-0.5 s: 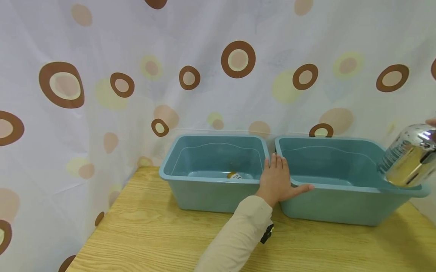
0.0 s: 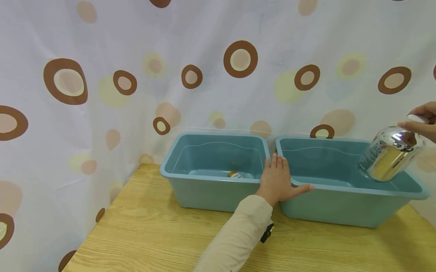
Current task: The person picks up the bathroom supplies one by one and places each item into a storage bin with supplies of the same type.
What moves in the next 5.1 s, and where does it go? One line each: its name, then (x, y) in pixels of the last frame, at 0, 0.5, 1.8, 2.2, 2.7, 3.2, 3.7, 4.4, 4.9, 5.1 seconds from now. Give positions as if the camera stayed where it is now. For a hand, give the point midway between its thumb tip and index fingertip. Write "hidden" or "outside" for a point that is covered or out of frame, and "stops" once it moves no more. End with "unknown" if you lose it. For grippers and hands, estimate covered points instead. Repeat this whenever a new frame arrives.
shiny silver bottle with white cap: (390, 153) (376, 162) (339, 180) (333, 181) (325, 181) stops
right hand: (402, 118) (382, 132) (339, 163) (332, 167) (324, 170) (325, 165) (335, 160) (342, 168) (352, 179) (356, 183)

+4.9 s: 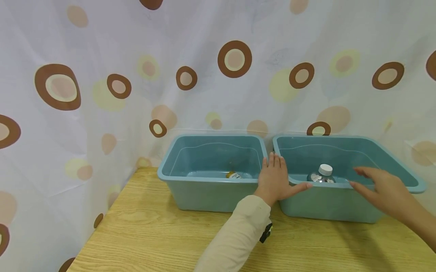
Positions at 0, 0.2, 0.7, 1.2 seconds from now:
right hand: (349, 176) (354, 179) (357, 187) (368, 192)

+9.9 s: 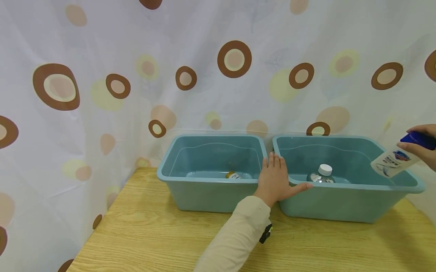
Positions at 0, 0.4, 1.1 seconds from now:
white body wash bottle with blue cap: hidden (381, 155) (361, 160)

